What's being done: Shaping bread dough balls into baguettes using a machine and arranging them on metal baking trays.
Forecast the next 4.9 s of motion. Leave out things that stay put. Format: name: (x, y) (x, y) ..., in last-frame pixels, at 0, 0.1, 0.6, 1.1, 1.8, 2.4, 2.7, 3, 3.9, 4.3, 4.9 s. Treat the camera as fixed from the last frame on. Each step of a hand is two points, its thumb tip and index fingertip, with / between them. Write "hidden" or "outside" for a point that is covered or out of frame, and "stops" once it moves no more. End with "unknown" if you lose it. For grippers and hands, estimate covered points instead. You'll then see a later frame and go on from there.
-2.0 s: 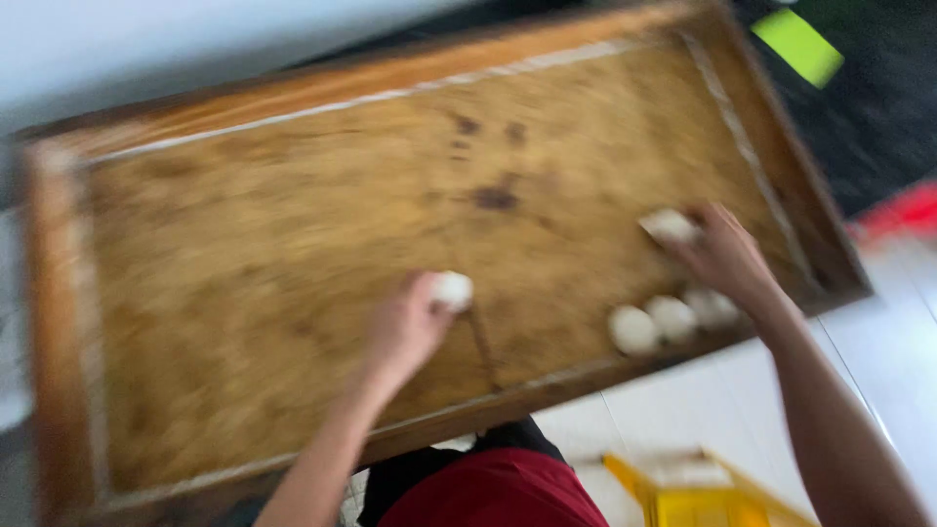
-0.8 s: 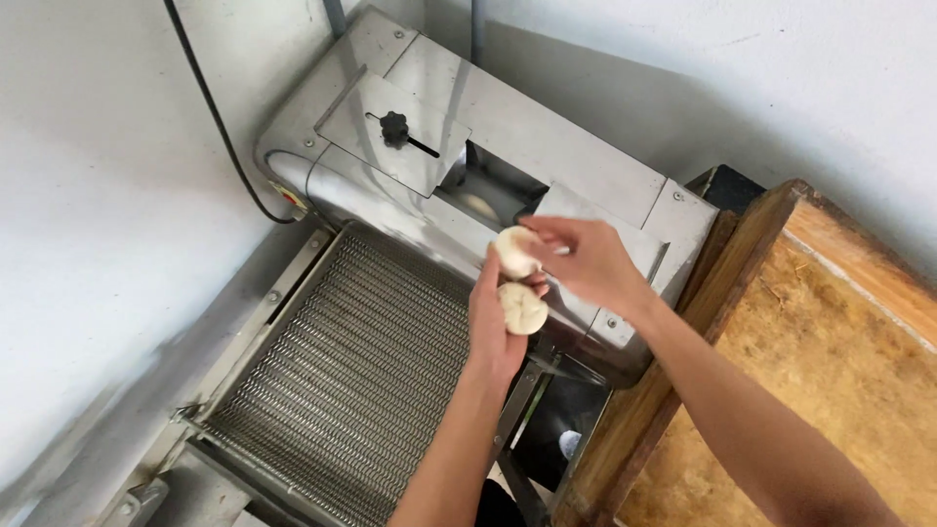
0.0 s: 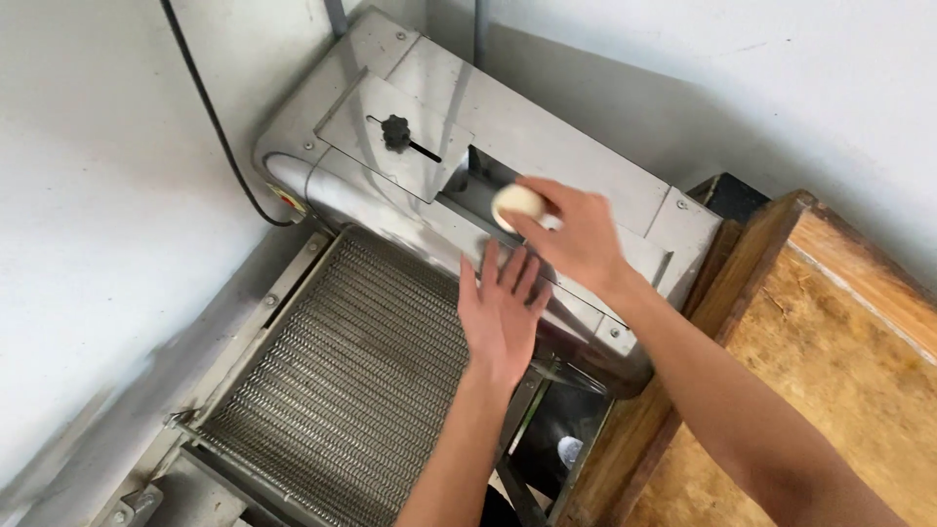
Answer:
round dough ball: (517, 206) (481, 206) hidden hidden hidden hidden hidden hidden hidden hidden hidden
left hand: (461, 261)/(495, 242) (457, 303)/(498, 275) outside outside outside outside outside outside outside unknown
right hand: (508, 217)/(518, 180) (483, 217)/(490, 197) (697, 430)/(677, 391) outside outside outside outside outside unknown

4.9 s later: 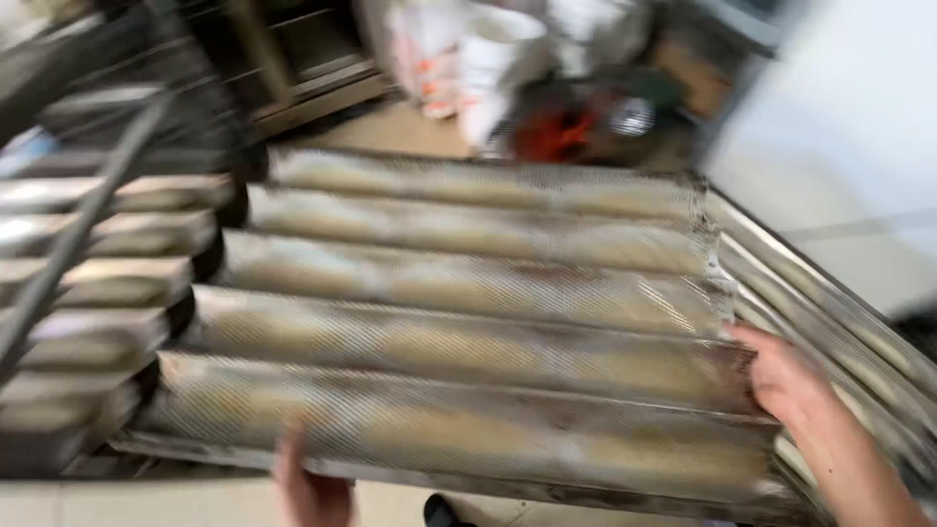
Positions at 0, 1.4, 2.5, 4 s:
perforated metal baguette tray: (468, 329) (761, 306) stops
shaped dough log: hidden outside (915, 356) (900, 344)
left hand: (296, 429)/(313, 408) (737, 322)/(729, 303) (904, 332)/(897, 336) (914, 389)/(906, 402)
right hand: (725, 339)/(728, 338) outside outside outside/(934, 424)

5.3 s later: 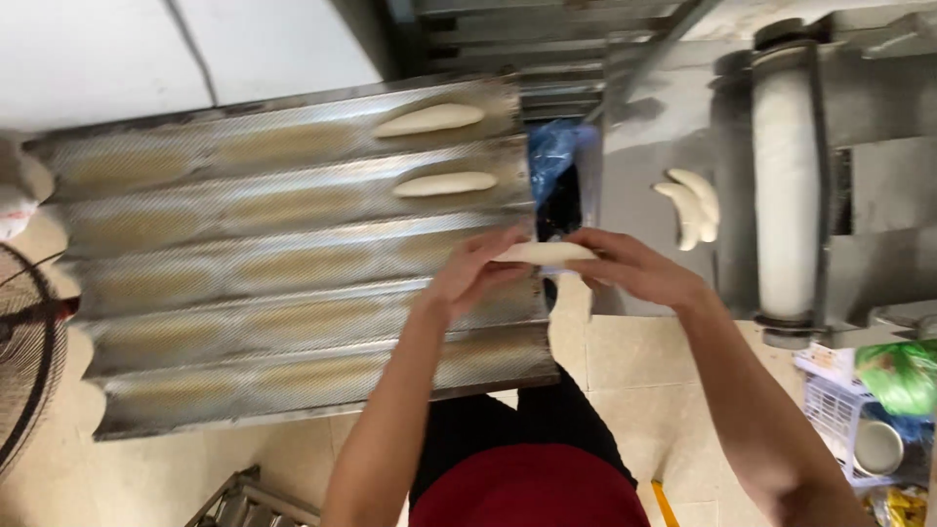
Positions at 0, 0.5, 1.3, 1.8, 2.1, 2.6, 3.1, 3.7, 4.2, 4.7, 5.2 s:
shaped dough log: (545, 253) (462, 249) (464, 246) (464, 246) (464, 246) (464, 246) (464, 246) hidden hidden hidden hidden
shaped dough log: (684, 211) (684, 211) (624, 262) (471, 297) (474, 299) (474, 299) (474, 299) hidden hidden hidden hidden
shaped dough log: (703, 198) (703, 198) (703, 198) (703, 198) (689, 211) (575, 345) (492, 364) hidden hidden hidden hidden
left hand: (506, 233)/(525, 234) (435, 249)/(421, 247) (574, 261)/(577, 252) (435, 299)/(420, 293) (471, 296)/(460, 289) (538, 330)/(536, 312) (463, 363)/(440, 348) outside outside outside outside
right hand: (572, 266)/(559, 250) (583, 230)/(579, 213) (653, 263)/(640, 239) (529, 297)/(527, 273) (686, 224)/(708, 205) (584, 351)/(570, 317) (581, 375)/(568, 349) outside outside outside outside

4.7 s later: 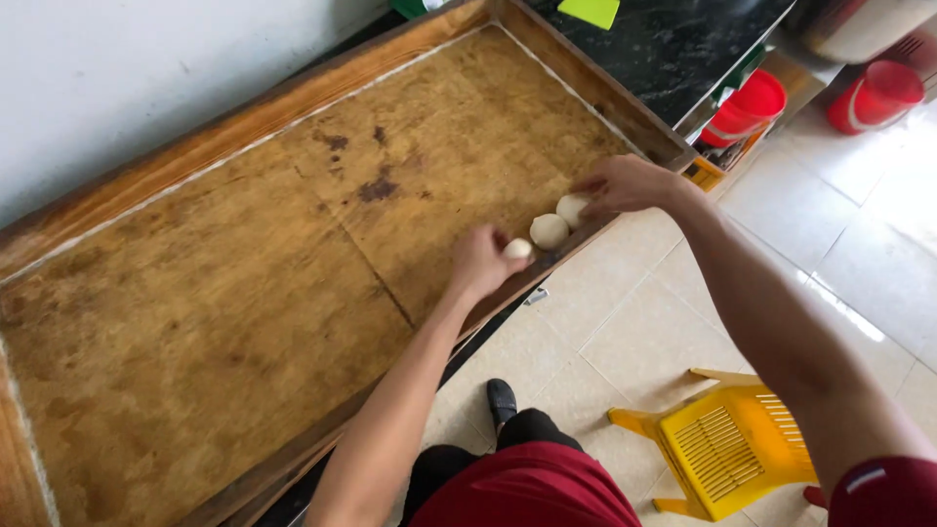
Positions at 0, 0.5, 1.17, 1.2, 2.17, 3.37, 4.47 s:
round dough ball: (517, 250) (440, 249) (440, 249) (440, 249) (409, 299) outside hidden
round dough ball: (549, 230) (553, 217) (556, 203) (539, 196) (387, 360) outside outside
round dough ball: (575, 209) (590, 178) (582, 144) (582, 145) hidden outside hidden
left hand: (528, 263)/(509, 251) (563, 229)/(544, 225) (555, 211)/(544, 201) (542, 203)/(529, 190) (403, 322)/(378, 299) outside outside
right hand: (584, 214)/(571, 188) (580, 200)/(583, 188) (574, 165)/(580, 138) (575, 166)/(581, 137) unknown

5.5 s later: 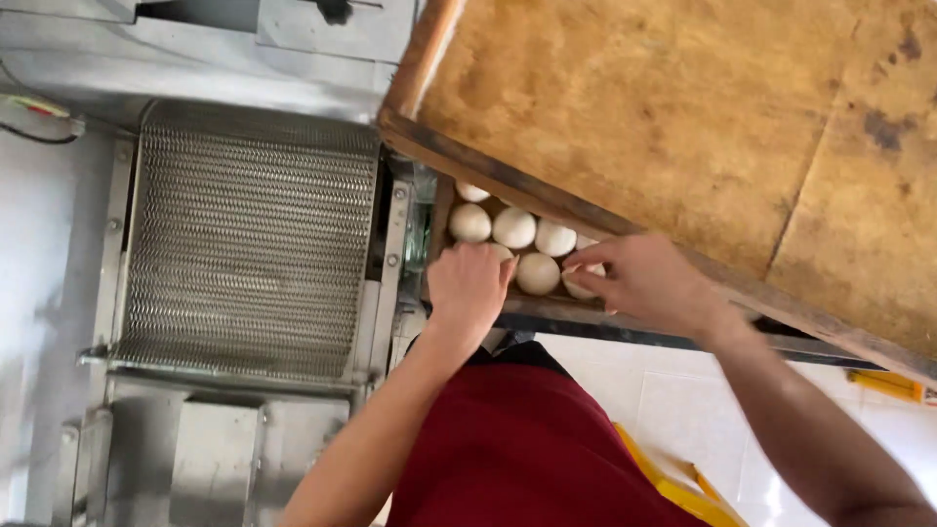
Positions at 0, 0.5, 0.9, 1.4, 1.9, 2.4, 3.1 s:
round dough ball: (498, 259) (441, 268) (375, 264) (287, 260) (233, 122) (244, 95) outside
round dough ball: (537, 272) (543, 280) (611, 248) (228, 27) outside hidden hidden
round dough ball: (470, 222) (470, 222) (409, 213) (304, 196) (224, 70) outside hidden
left hand: (510, 263)/(483, 275) (447, 250)/(441, 229) (487, 252)/(480, 227) (290, 202)/(321, 190) (193, 70)/(226, 63) (174, 102)/(237, 57) (474, 216)/(479, 227)
right hand: (562, 277)/(555, 265) (550, 292)/(550, 262) (615, 264)/(616, 213) (247, 47)/outside (201, 16)/(207, 5) outside outside

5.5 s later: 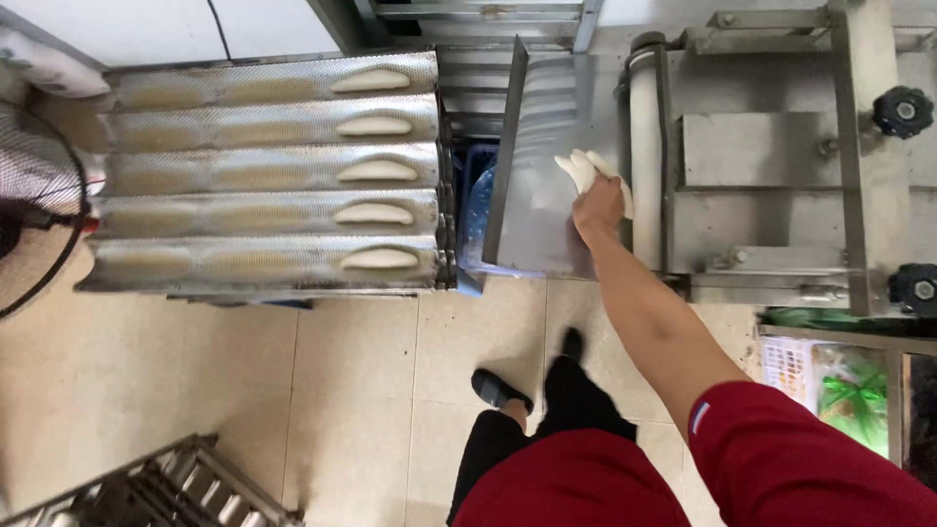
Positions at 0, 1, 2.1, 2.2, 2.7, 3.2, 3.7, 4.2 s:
shaped dough log: (580, 171) (281, 114) (275, 92) stops
shaped dough log: hidden hidden (518, 156) (430, 143) (278, 132) stops
shaped dough log: hidden hidden hidden hidden hidden (613, 183) (484, 154) (285, 172)
left hand: (276, 474)/(304, 426) (262, 103)/(273, 110) (435, 158)/(445, 147) (402, 141)/(413, 130) (262, 128)/(256, 138) (374, 161)/(379, 159) (446, 158)/(456, 156) (271, 170)/(265, 175)
right hand: (581, 195)/(590, 184) (286, 116)/(288, 103) (518, 156)/(524, 149) (442, 152)/(447, 147) (307, 130)/(307, 115) (607, 189)/(630, 190) (484, 162)/(490, 146) (307, 172)/(309, 159)

